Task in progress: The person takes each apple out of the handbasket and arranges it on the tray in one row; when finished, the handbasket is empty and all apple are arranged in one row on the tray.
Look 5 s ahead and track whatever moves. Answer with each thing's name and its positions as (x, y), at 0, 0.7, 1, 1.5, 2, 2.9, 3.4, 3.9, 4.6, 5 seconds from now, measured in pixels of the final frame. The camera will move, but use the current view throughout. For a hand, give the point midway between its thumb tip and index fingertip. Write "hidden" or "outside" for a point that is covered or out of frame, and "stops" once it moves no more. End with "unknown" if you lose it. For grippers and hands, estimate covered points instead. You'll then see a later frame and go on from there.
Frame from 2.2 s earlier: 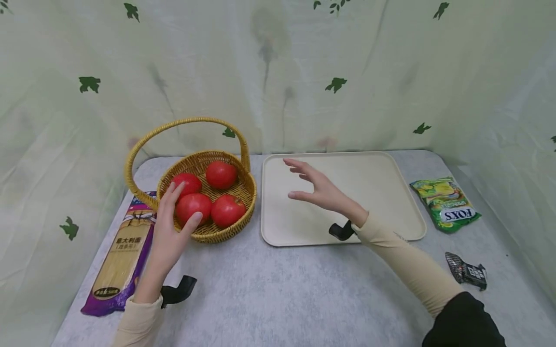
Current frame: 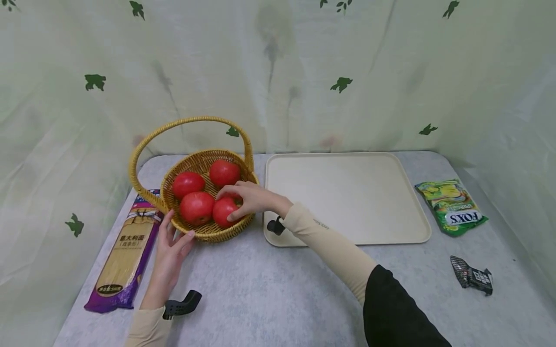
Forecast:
red apple: (228, 212) (237, 187) (262, 174) (291, 178) (287, 188) stops
red apple: (197, 207) (197, 207) (197, 207) (197, 207) (197, 207) (197, 207) (197, 207) (197, 207) (199, 214) (208, 205)
right hand: (215, 209) (224, 183) (250, 168) (277, 173) (273, 186) (259, 173) (212, 186) (190, 202) (185, 207) (196, 198)

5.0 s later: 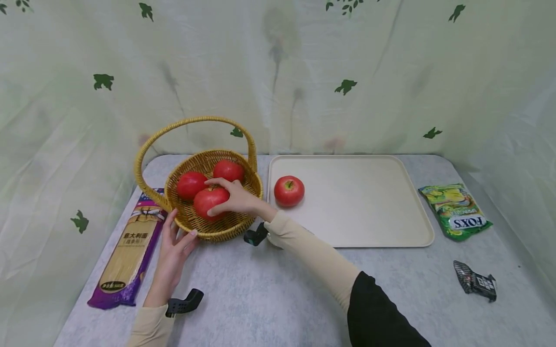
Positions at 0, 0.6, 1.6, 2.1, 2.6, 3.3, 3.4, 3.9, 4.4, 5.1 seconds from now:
red apple: (212, 203) (247, 179) (322, 175) (326, 191) stops
red apple: (228, 173) (228, 173) (228, 173) (228, 173) (228, 173) (228, 173) (228, 173) (228, 173) (228, 173) (225, 186)
right hand: (199, 197) (236, 177) (310, 173) (315, 190) (314, 184) (274, 171) (263, 173) (224, 171) (213, 166) (210, 178)

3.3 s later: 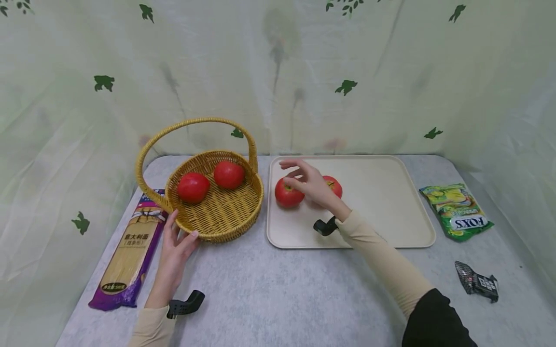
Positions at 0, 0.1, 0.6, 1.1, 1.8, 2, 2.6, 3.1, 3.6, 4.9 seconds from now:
red apple: (229, 174) (229, 174) (229, 174) (228, 174) (226, 187) (225, 188) (228, 192) (226, 187) (261, 181) (366, 186)
right hand: (275, 172) (263, 173) (224, 172) (214, 167) (210, 179) (210, 186) (212, 190) (214, 185) (250, 179) (358, 181)

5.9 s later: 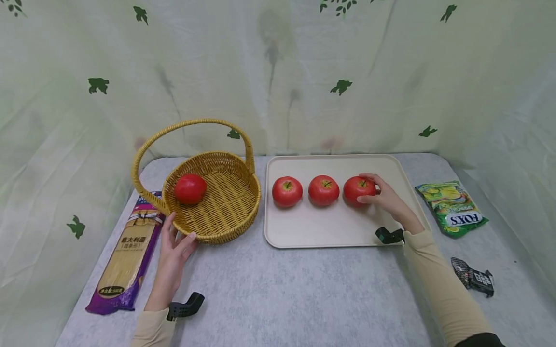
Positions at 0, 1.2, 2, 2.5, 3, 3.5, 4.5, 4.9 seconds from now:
red apple: (190, 189) (190, 189) (190, 189) (189, 189) (191, 193) (195, 194) (211, 188) (225, 180)
right hand: (350, 185) (269, 175) (195, 178) (177, 186) (180, 191) (186, 191) (198, 186) (212, 178)

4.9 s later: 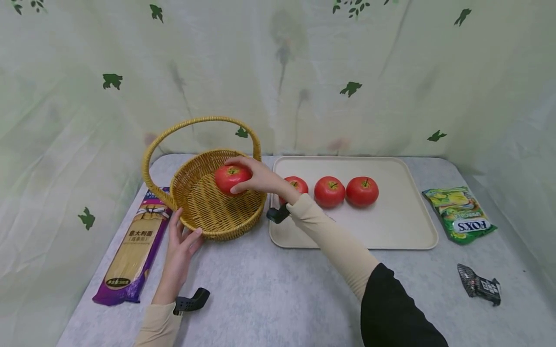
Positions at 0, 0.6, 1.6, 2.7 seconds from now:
red apple: (233, 178) (296, 170) (387, 170) (399, 193)
right hand: (220, 176) (286, 167) (380, 165) (390, 186)

